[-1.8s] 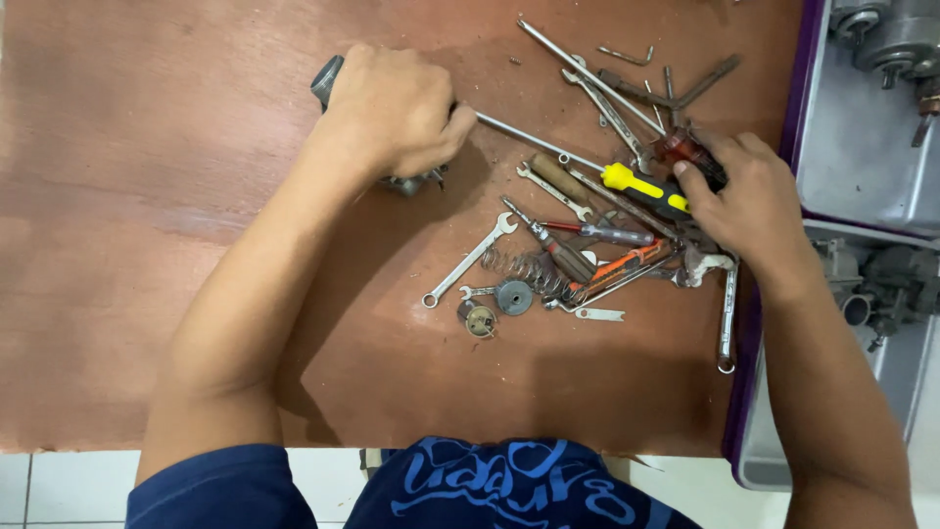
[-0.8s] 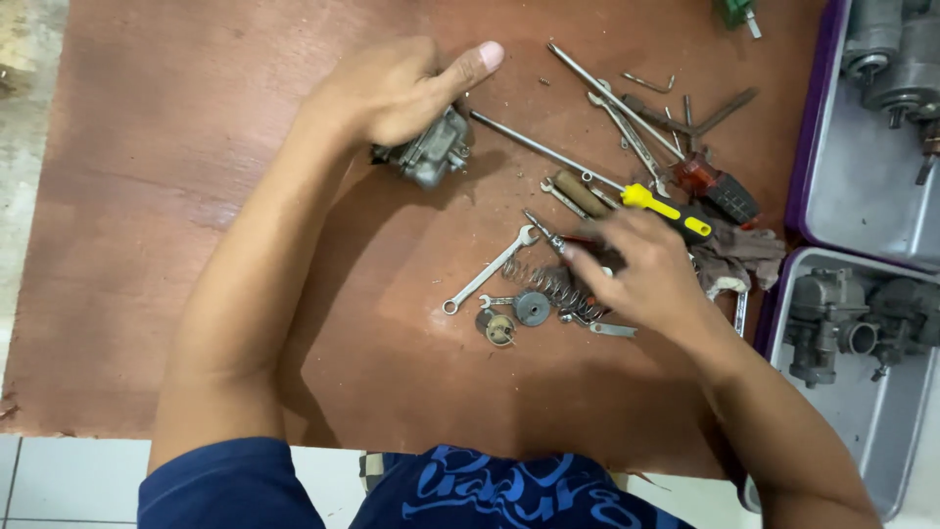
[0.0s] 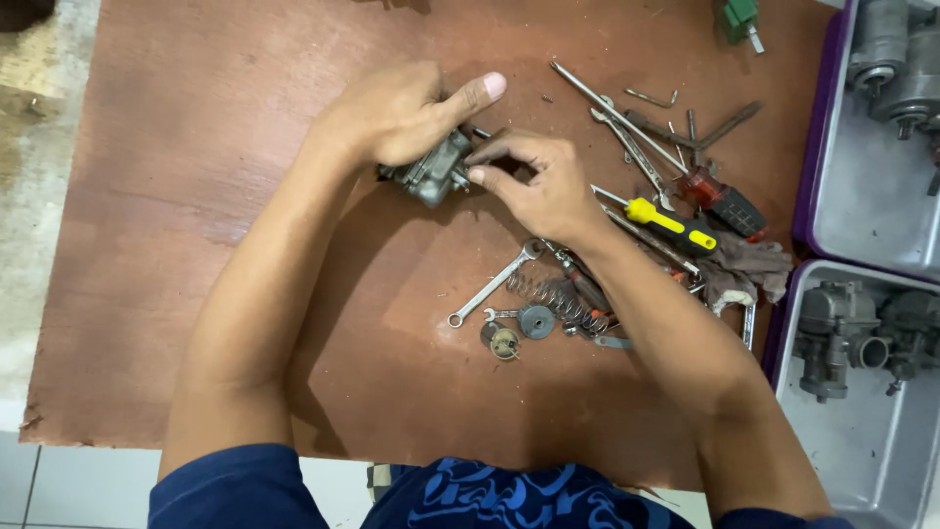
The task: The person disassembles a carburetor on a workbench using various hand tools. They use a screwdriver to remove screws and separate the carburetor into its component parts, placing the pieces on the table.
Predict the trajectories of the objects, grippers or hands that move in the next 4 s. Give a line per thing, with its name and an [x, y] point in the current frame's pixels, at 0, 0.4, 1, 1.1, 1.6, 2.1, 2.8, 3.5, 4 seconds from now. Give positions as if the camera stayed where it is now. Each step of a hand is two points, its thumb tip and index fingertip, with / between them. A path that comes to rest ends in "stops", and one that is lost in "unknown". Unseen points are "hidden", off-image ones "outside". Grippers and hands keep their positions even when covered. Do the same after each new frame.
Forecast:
small dark-handled screwdriver: [574, 273] [566, 261] [536, 198] [529, 186] [527, 183] [530, 199] [522, 183] [528, 195] [541, 196]
left hand: [494, 85]/[410, 145] [496, 83]/[411, 141] [496, 79]/[410, 138] [494, 79]/[410, 136] [492, 80]/[414, 137] [501, 95]/[407, 135] [500, 88]/[408, 137] [504, 77]/[431, 148] [505, 82]/[433, 144]
right hand: [476, 179]/[471, 164] [574, 284]/[591, 257] [547, 209]/[536, 203] [538, 192]/[523, 189] [534, 186]/[522, 198] [526, 173]/[500, 210] [510, 183]/[508, 197] [505, 184]/[516, 167] [515, 176]/[514, 164]

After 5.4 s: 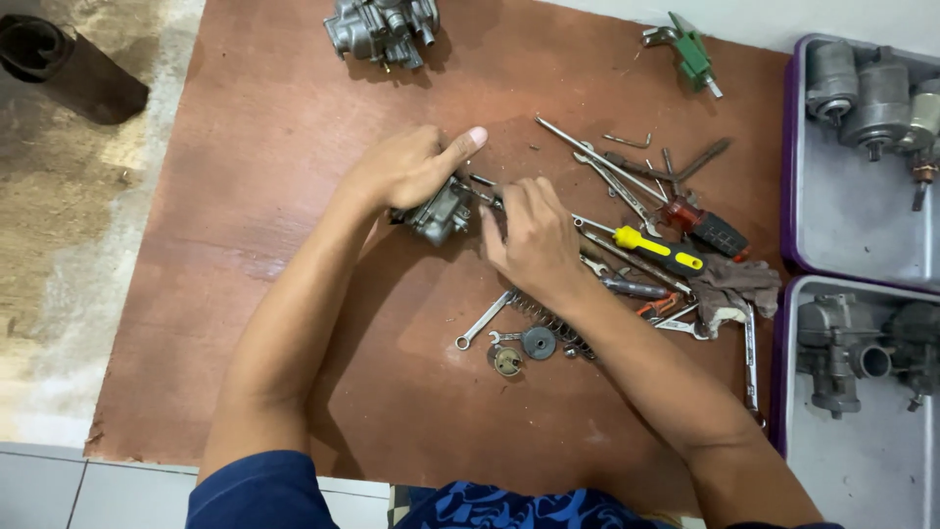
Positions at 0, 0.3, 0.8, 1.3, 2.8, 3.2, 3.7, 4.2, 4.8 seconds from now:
small dark-handled screwdriver: [495, 204] [491, 204] [511, 228] [523, 243] [500, 216] [498, 213] [499, 207] [501, 199] [487, 179]
right hand: [484, 206]/[496, 192] [483, 204]/[503, 205] [494, 240]/[491, 215] [518, 256]/[513, 235] [494, 226]/[497, 209] [491, 223]/[494, 205] [486, 216]/[501, 205] [483, 208]/[491, 195] [460, 185]/[472, 197]

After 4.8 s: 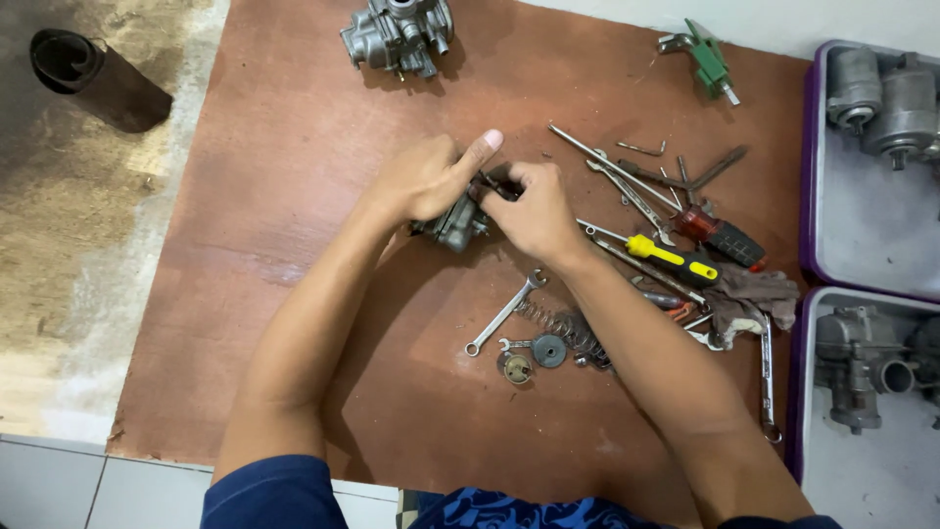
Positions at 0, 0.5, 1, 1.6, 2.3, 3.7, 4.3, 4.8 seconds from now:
small dark-handled screwdriver: [502, 187] [502, 179] [498, 182] [502, 178] [501, 179] [503, 180] [498, 212] [500, 219]
left hand: [496, 138]/[451, 201] [492, 140]/[453, 203] [492, 138]/[456, 203] [492, 137]/[450, 200] [489, 142]/[454, 201] [478, 141]/[481, 137] [466, 105]/[467, 112] [478, 128]/[482, 144]
right hand: [475, 193]/[487, 204] [475, 191]/[484, 192] [479, 196]/[485, 197] [479, 187]/[489, 193] [475, 195]/[482, 189] [477, 193]/[480, 186] [456, 251]/[470, 171] [460, 258]/[470, 177]

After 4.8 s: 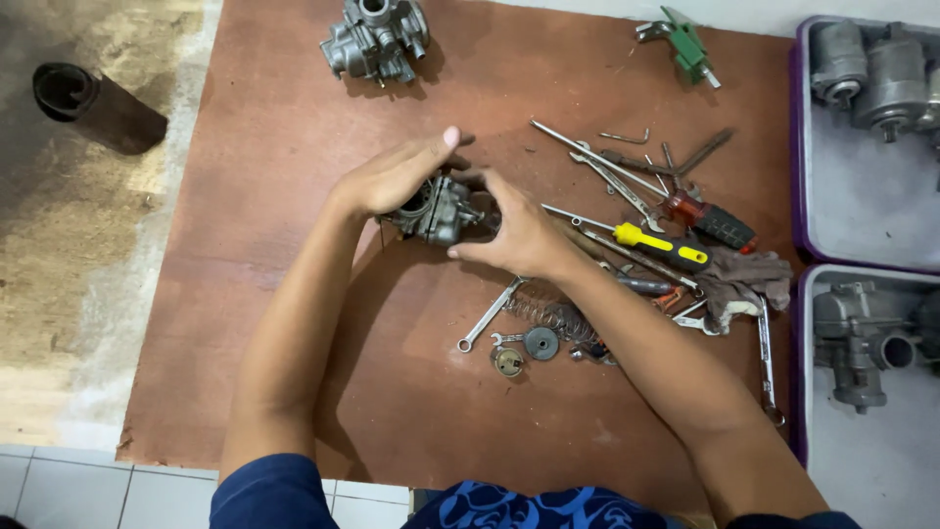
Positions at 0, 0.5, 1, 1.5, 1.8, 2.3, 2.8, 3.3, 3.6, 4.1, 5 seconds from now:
small dark-handled screwdriver: [489, 217] [536, 205] [525, 206] [515, 211] [518, 208] [516, 199] [510, 187] [505, 187] [502, 184] [512, 171] [488, 165]
left hand: [458, 129]/[469, 145] [449, 199]/[467, 172] [457, 230]/[457, 184] [464, 226]/[459, 182] [463, 226]/[458, 183] [466, 227]/[459, 186] [464, 227]/[457, 185] [465, 226]/[457, 185] [467, 223]/[458, 181] [460, 218]/[459, 178] [456, 221]/[454, 162]
right hand: [452, 258]/[457, 178] [531, 219]/[513, 198] [516, 220]/[504, 197] [506, 225]/[494, 203] [513, 220]/[501, 200] [511, 202]/[499, 191] [508, 195]/[517, 178] [500, 194]/[508, 188] [499, 195]/[509, 183] [509, 173]/[506, 166] [476, 184]/[472, 173]

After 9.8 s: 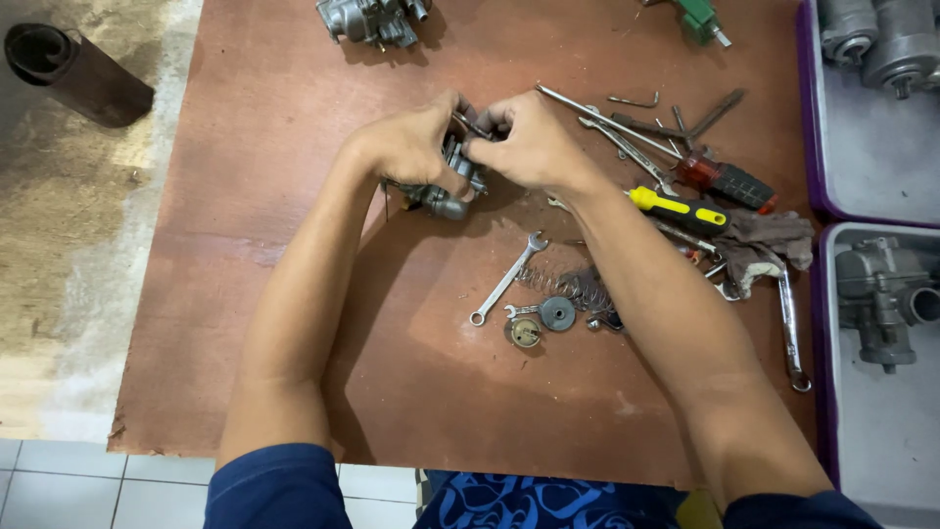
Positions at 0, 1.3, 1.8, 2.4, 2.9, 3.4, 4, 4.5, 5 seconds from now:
small dark-handled screwdriver: [486, 134] [487, 133] [494, 135] [588, 286] [574, 313] [583, 303] [509, 187] [501, 200] [488, 207]
left hand: [461, 199]/[461, 125] [457, 192]/[455, 132] [456, 194]/[454, 134] [456, 198]/[463, 128] [459, 194]/[465, 127] [455, 197]/[462, 127] [456, 200]/[462, 126] [459, 94]/[467, 96] [454, 90]/[464, 81]
right hand: [476, 150]/[478, 154] [478, 149]/[476, 153] [486, 155]/[484, 156] [588, 308]/[583, 303] [589, 325]/[579, 316] [577, 333]/[583, 310] [490, 199]/[484, 177] [479, 211]/[468, 167] [456, 228]/[466, 156]

